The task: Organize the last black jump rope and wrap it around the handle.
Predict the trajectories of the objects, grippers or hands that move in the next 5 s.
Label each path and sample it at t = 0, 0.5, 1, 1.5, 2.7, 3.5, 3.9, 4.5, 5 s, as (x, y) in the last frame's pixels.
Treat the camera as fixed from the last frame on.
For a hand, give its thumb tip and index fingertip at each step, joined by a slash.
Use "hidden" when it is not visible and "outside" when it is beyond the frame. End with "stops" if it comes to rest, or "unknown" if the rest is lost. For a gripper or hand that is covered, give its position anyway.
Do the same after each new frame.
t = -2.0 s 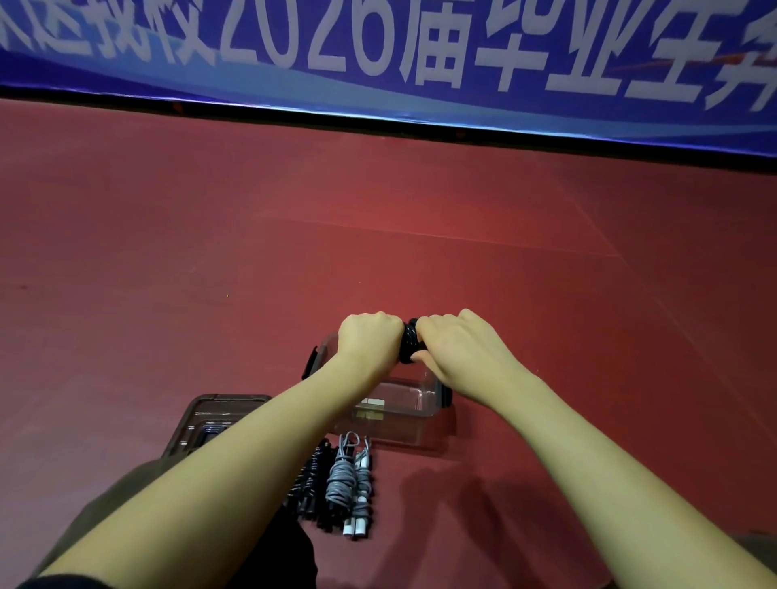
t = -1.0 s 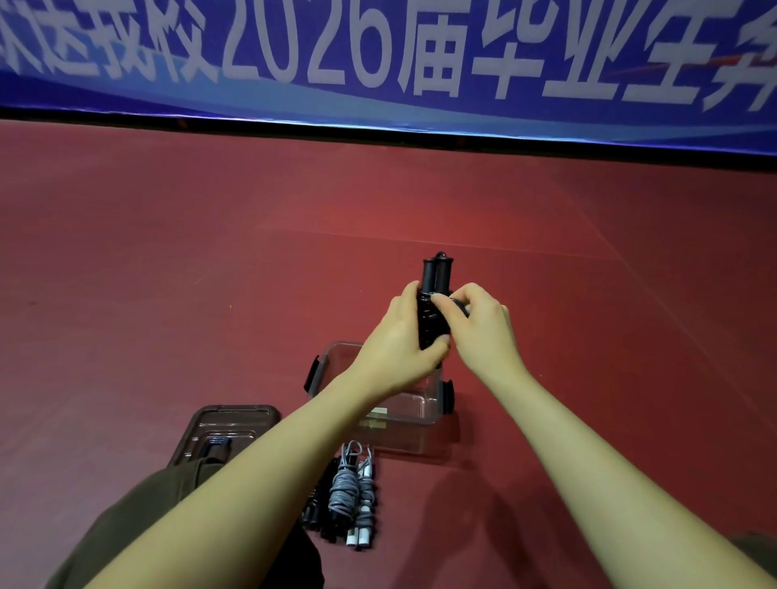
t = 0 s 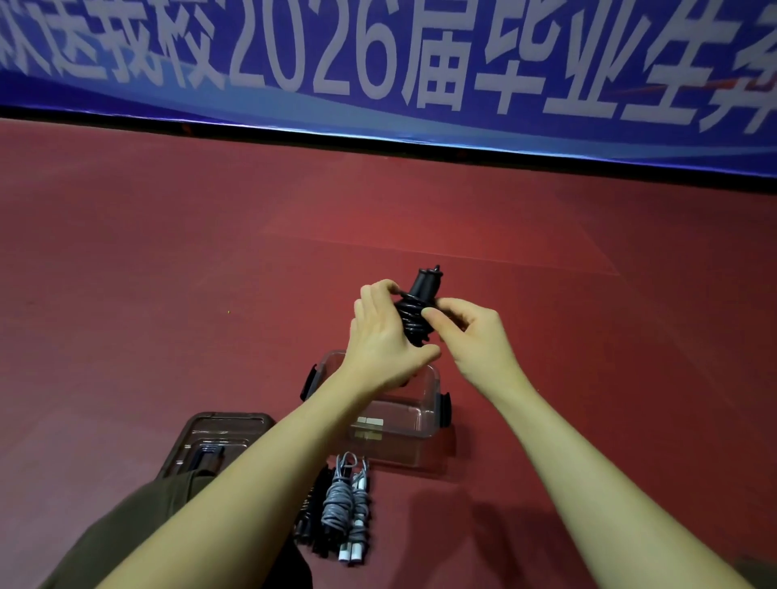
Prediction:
black jump rope: (412, 321) (407, 312) (396, 313) (424, 317) (412, 320) (416, 344) (416, 347) (419, 341) (420, 350)
left hand: (433, 343)/(403, 292) (394, 330)/(393, 299) (407, 324)/(395, 295) (443, 329)/(418, 274) (413, 327)/(414, 279) (420, 347)/(426, 311) (419, 353)/(415, 326) (441, 329)/(425, 324) (438, 328)/(430, 325)
right hand: (424, 310)/(414, 311) (411, 306)/(406, 313) (433, 302)/(429, 290) (465, 295)/(448, 292) (442, 303)/(441, 314) (447, 316)/(444, 315) (445, 322)/(438, 324) stops

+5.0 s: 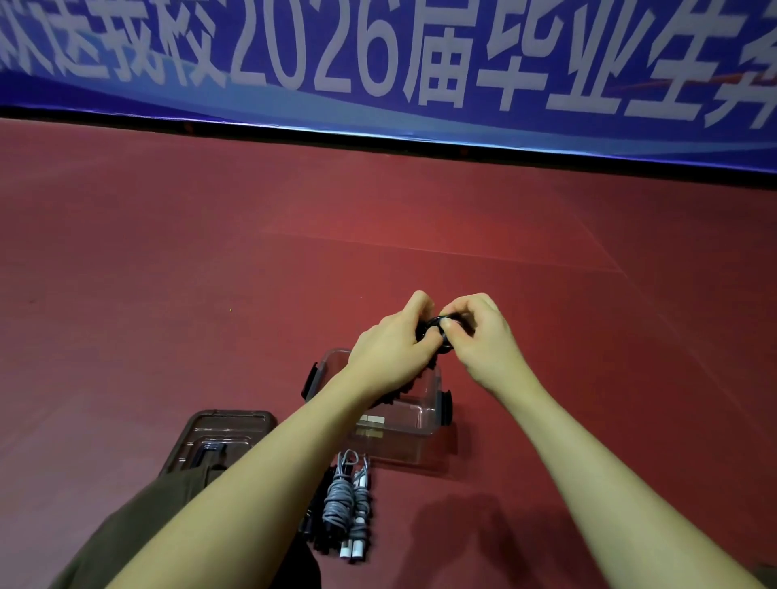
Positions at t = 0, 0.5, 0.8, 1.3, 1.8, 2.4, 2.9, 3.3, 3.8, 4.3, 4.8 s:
black jump rope: (419, 347) (420, 359) (424, 360) (430, 350) (422, 348) (423, 356) (426, 352) (421, 353) (428, 339) (420, 345) (423, 324)
left hand: (436, 325)/(429, 322) (435, 322)/(429, 318) (438, 328)/(434, 325) (445, 330)/(436, 327) (435, 320)/(430, 315) (444, 315)/(432, 316) (444, 324)/(433, 321) (434, 318)/(430, 314) (441, 322)/(426, 314) (439, 330)/(421, 322) (432, 311)/(425, 307)
right hand: (447, 320)/(441, 317) (454, 314)/(444, 305) (456, 323)/(441, 315) (459, 330)/(451, 318) (449, 314)/(441, 307) (448, 315)/(441, 304) (452, 315)/(442, 307) (449, 325)/(435, 304) (455, 325)/(443, 318) (448, 325)/(439, 321) (445, 312)/(437, 306)

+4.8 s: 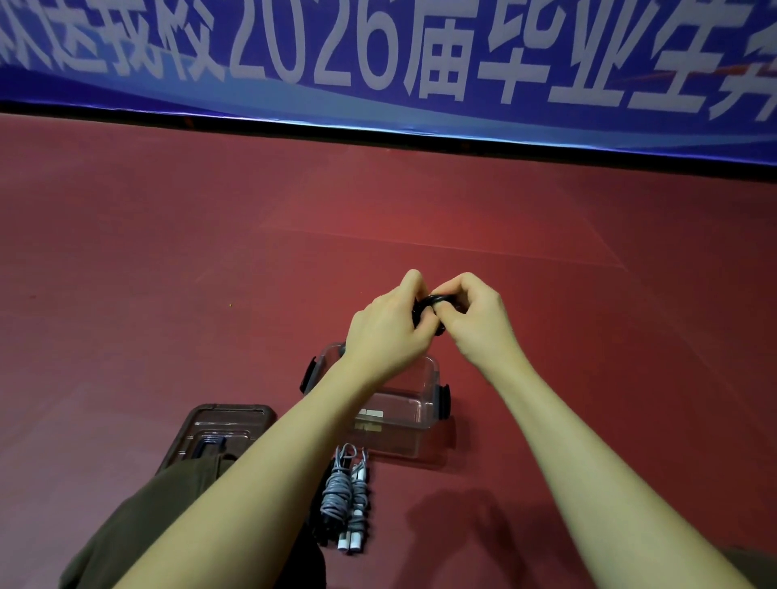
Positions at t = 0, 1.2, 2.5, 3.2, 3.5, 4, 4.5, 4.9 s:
black jump rope: (419, 318) (413, 322) (423, 341) (430, 345) (431, 350) (389, 364) (310, 437) (300, 455)
left hand: (428, 304)/(420, 300) (445, 309)/(419, 305) (430, 352)/(414, 318) (432, 349)/(422, 325) (437, 356)/(423, 331) (400, 365)/(385, 341) (326, 428)/(307, 425) (314, 440)/(294, 444)
right hand: (441, 306)/(433, 300) (438, 303)/(426, 295) (447, 317)/(440, 312) (450, 293)/(452, 299) (462, 294)/(461, 305) (415, 325)/(401, 329) (343, 436)/(341, 441) (326, 488)/(343, 470)

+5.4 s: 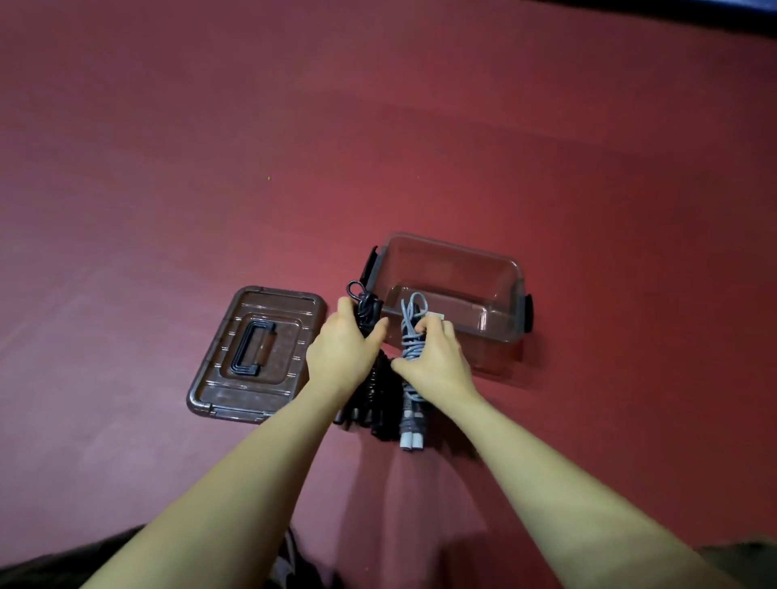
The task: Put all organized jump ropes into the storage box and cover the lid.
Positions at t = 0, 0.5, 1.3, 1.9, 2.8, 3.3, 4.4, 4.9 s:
black jump rope: (367, 330) (411, 254) (406, 304) stops
gray jump rope with black handles: (413, 338) (456, 262) (423, 320) (423, 309) stops
gray jump rope with white handles: (413, 419) (413, 419) (413, 419) (413, 419) (411, 409) (427, 395) (464, 308) (463, 313)
black jump rope: (386, 401) (386, 401) (386, 401) (386, 401) (386, 395) (391, 392) (444, 310) (444, 316)
left hand: (382, 317)/(353, 314) (429, 239)/(402, 238) (399, 301)/(408, 292) (399, 287)/(398, 274) (388, 388)/(386, 358) (395, 364)/(399, 323) (450, 305)/(453, 282) (438, 308)/(448, 296)
right hand: (396, 362)/(415, 333) (445, 265)/(461, 243) (427, 316)/(423, 299) (435, 292)/(429, 290) (408, 402)/(403, 373) (412, 390)/(411, 346) (471, 307)/(464, 288) (472, 317)/(459, 307)

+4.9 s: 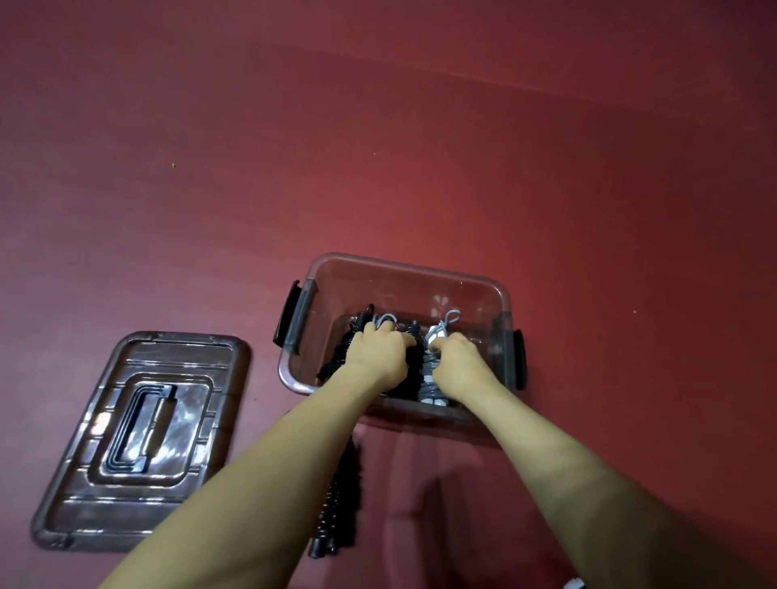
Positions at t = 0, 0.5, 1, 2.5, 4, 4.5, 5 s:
black jump rope: (344, 498) (344, 498) (324, 494) (400, 338) (381, 352) (381, 352) hidden
black jump rope: (325, 516) (325, 516) (288, 476) (358, 295) (343, 339) (343, 339) hidden
translucent brown box lid with handle: (143, 432) (143, 432) (143, 432) (143, 432) (151, 430) (132, 397) (248, 283)
left hand: (400, 354)/(414, 331) (356, 373)/(349, 364) (306, 484)/(307, 438) (368, 311)/(373, 266) (225, 454)/(200, 433) (189, 451)/(166, 414) (224, 370)/(230, 312)
right hand: (446, 365)/(429, 346) (387, 385)/(387, 387) (320, 483)/(320, 445) (389, 319)/(387, 283) (238, 403)/(215, 385) (248, 414)/(223, 396) (309, 340)/(317, 306)

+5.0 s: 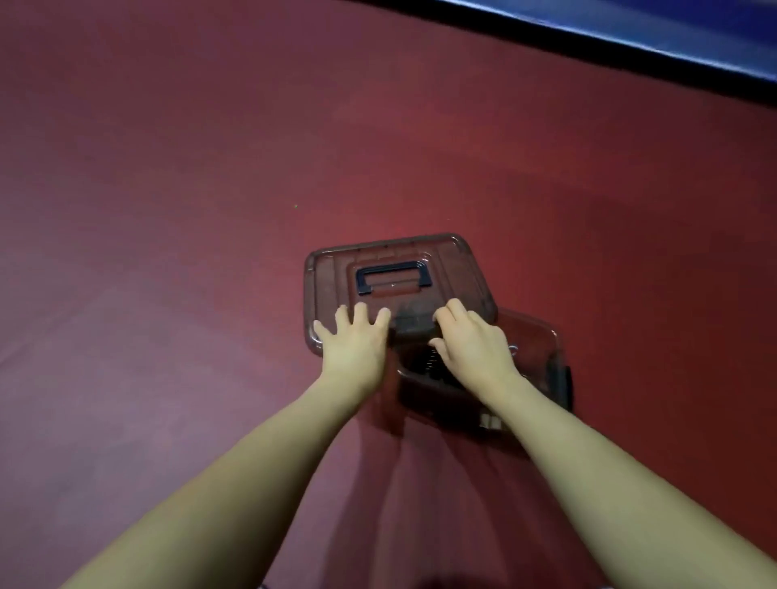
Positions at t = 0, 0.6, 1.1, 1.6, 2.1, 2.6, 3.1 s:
translucent brown box lid with handle: (396, 291) (490, 345) (488, 349) (483, 350) (483, 349) (485, 349) (489, 351)
left hand: (371, 347)/(380, 309) (450, 385)/(463, 362) (439, 390)/(455, 372) (503, 382)/(492, 348) (511, 382)/(503, 350) (494, 367)/(497, 343) (416, 320)/(402, 313)
right hand: (434, 335)/(440, 314) (503, 401)/(507, 383) (497, 409)/(507, 396) (545, 381)/(564, 361) (559, 376)/(575, 380) (550, 380)/(566, 356) (459, 342)/(464, 318)

